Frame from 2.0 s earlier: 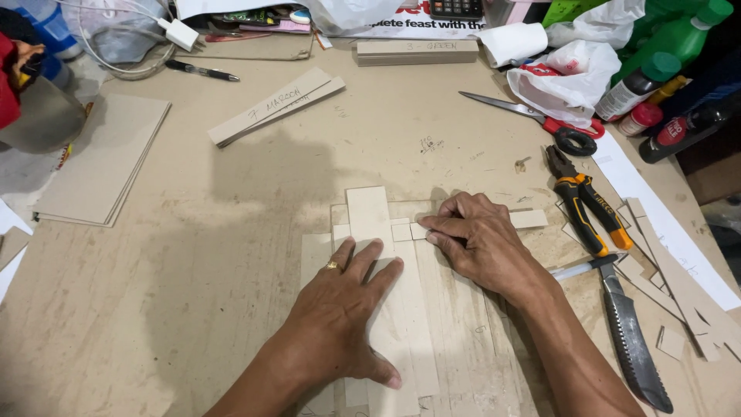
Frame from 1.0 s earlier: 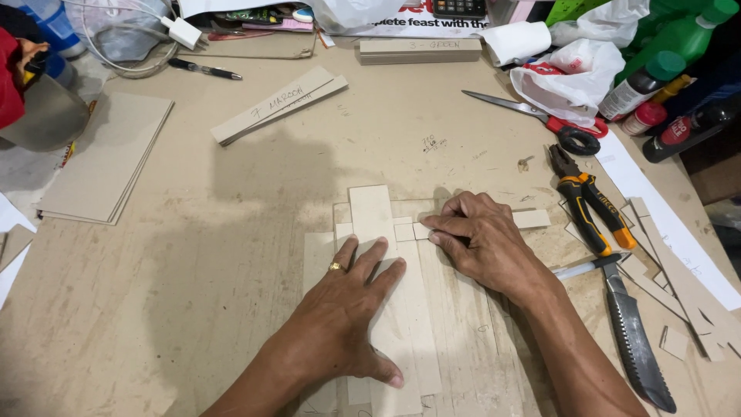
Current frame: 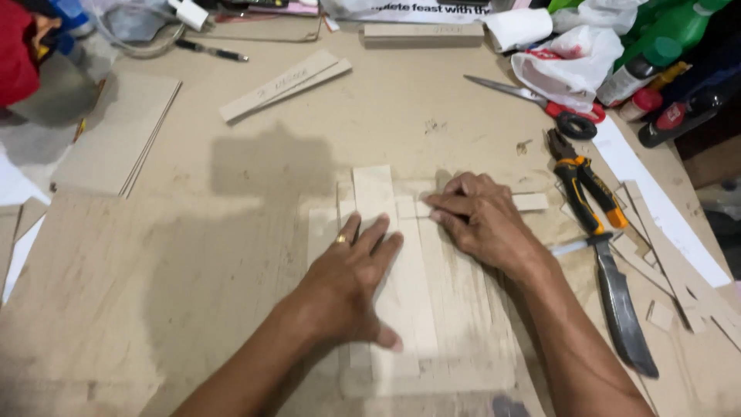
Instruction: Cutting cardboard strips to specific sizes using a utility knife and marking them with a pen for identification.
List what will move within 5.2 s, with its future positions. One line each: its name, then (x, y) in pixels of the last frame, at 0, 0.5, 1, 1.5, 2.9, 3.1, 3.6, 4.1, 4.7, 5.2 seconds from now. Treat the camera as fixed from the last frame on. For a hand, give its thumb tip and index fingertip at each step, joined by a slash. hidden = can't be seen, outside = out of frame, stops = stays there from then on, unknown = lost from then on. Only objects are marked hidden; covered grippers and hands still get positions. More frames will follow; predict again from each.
narrow cardboard measuring strip with lines: (472, 206) (515, 334) (505, 333) (505, 332) (506, 338) (505, 338) (506, 337) (507, 326) (474, 200) (471, 199)
left hand: (399, 353)/(396, 232) (401, 354)/(400, 236) (410, 356)/(400, 248) (410, 353)/(398, 246) (404, 373)/(399, 247) (406, 374)/(399, 246) (407, 376)/(399, 246) (411, 372)/(395, 238) (408, 361)/(396, 232) (410, 365)/(395, 235)
right hand: (435, 215)/(425, 199) (477, 352)/(457, 324) (459, 350)/(450, 333) (460, 349)/(446, 333) (460, 352)/(448, 338) (461, 353)/(448, 339) (462, 352)/(446, 335) (463, 340)/(450, 323) (438, 211)/(424, 199) (436, 213)/(421, 200)

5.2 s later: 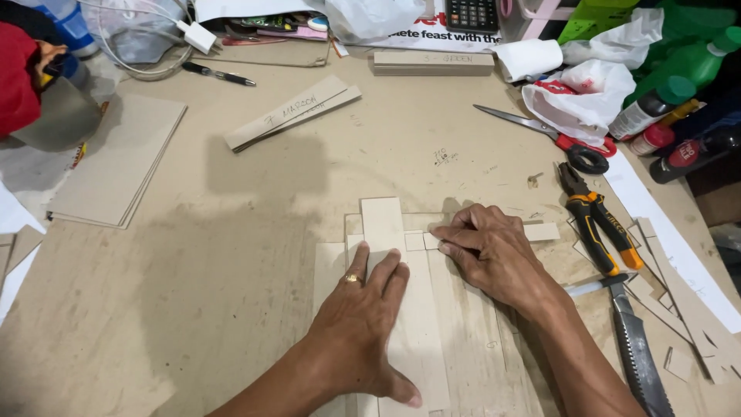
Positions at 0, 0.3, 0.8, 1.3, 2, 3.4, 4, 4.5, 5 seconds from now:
narrow cardboard measuring strip with lines: (482, 236) (482, 235) (484, 235) (485, 235) (483, 235) (483, 235) (483, 235) (483, 236) (493, 253)

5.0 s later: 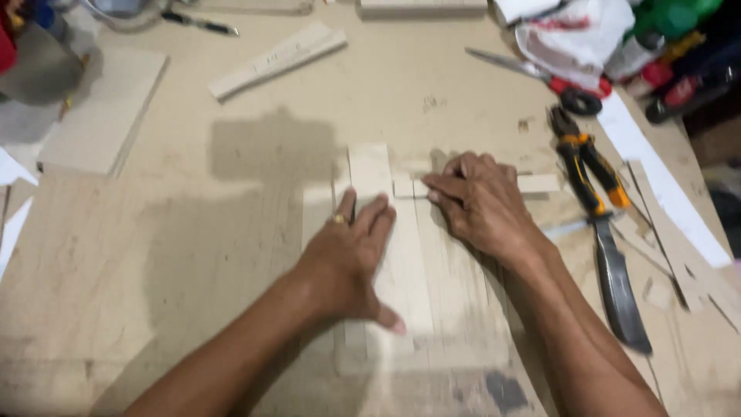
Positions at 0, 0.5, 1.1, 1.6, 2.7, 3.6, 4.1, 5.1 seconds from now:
narrow cardboard measuring strip with lines: (476, 185) (509, 320) (501, 318) (502, 318) (555, 309) stops
black utility knife: (618, 284) (618, 284) (618, 284) (618, 284) (649, 261) (442, 252) (410, 216) (420, 324)
right hand: (433, 199)/(422, 184) (468, 332)/(449, 308) (456, 333)/(441, 312) (454, 333)/(443, 318) (643, 281)/(651, 265) (443, 277)/(449, 233) (410, 231)/(412, 190) (423, 353)/(421, 296)

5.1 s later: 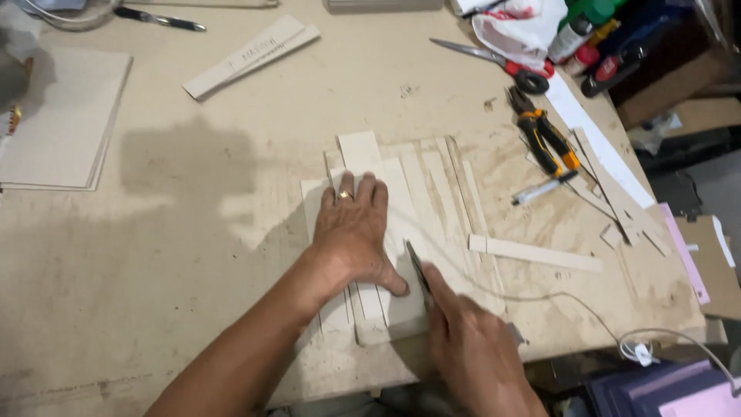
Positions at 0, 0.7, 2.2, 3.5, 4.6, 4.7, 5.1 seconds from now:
black utility knife: (426, 288) (493, 320) (407, 233) (410, 200) (444, 342) (448, 356) (482, 320)
right hand: (434, 311)/(425, 263) (483, 337)/(485, 297) (414, 243)/(404, 210) (411, 207)/(406, 177) (448, 360)/(439, 305) (450, 374)/(443, 320) (474, 323)/(471, 277)

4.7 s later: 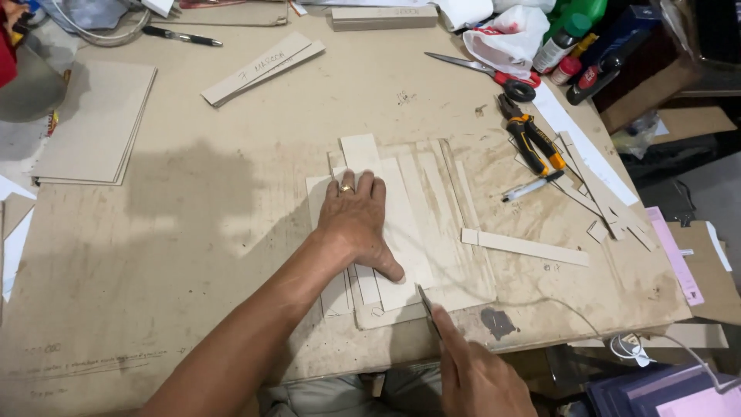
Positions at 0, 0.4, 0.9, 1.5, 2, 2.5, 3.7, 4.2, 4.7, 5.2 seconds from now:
black utility knife: (437, 328) (462, 283) (399, 185) (411, 249) (463, 249) (477, 243) (524, 308) stops
translucent white pen: (533, 186) (533, 186) (533, 186) (533, 186) (533, 186) (533, 186) (519, 181) (507, 269) (491, 273) (436, 261)
narrow cardboard strip numbered 6: hidden hidden hidden hidden (410, 226) (426, 211) (373, 288) (397, 272) (389, 278) (391, 275)
left hand: (401, 283)/(379, 186) (400, 283)/(382, 180) (401, 281)/(378, 185) (390, 280)/(378, 185) (400, 285)/(379, 187) (398, 277)/(378, 182) (353, 333)/(344, 305) (382, 320)/(370, 278) (367, 325)/(362, 302) (368, 321)/(365, 301)
right hand: (442, 355)/(436, 305) (461, 301)/(459, 260) (398, 193)/(394, 167) (413, 253)/(408, 225) (446, 265)/(463, 225) (430, 259)/(454, 263) (539, 192)/(538, 187) (497, 270)/(494, 261) (474, 269)/(448, 253) (403, 272)/(392, 270)

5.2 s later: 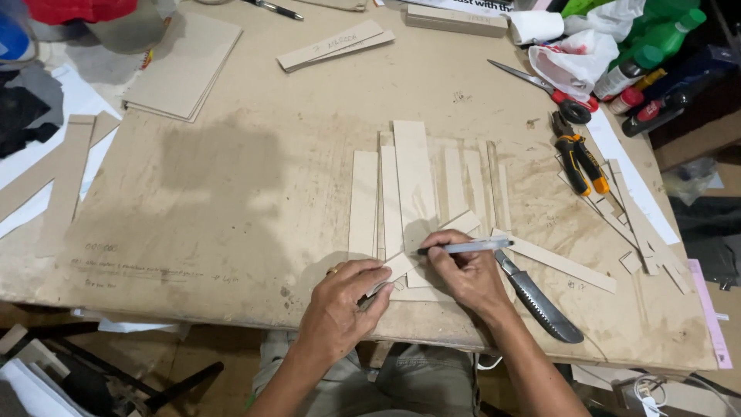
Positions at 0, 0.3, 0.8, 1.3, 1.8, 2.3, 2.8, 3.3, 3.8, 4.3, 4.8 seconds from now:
translucent white pen: (465, 247) (466, 244) (469, 244) (472, 247) (472, 242) (462, 242) (484, 235) (472, 235) (479, 230) stops
right hand: (431, 251)/(421, 247) (430, 252)/(422, 252) (432, 247)/(423, 246) (436, 252)/(427, 255) (436, 250)/(427, 254) (427, 251)/(418, 254) (443, 240)/(437, 248) (439, 243)/(430, 245) (444, 238)/(435, 243) (444, 240)/(438, 245) (447, 236)/(442, 242)

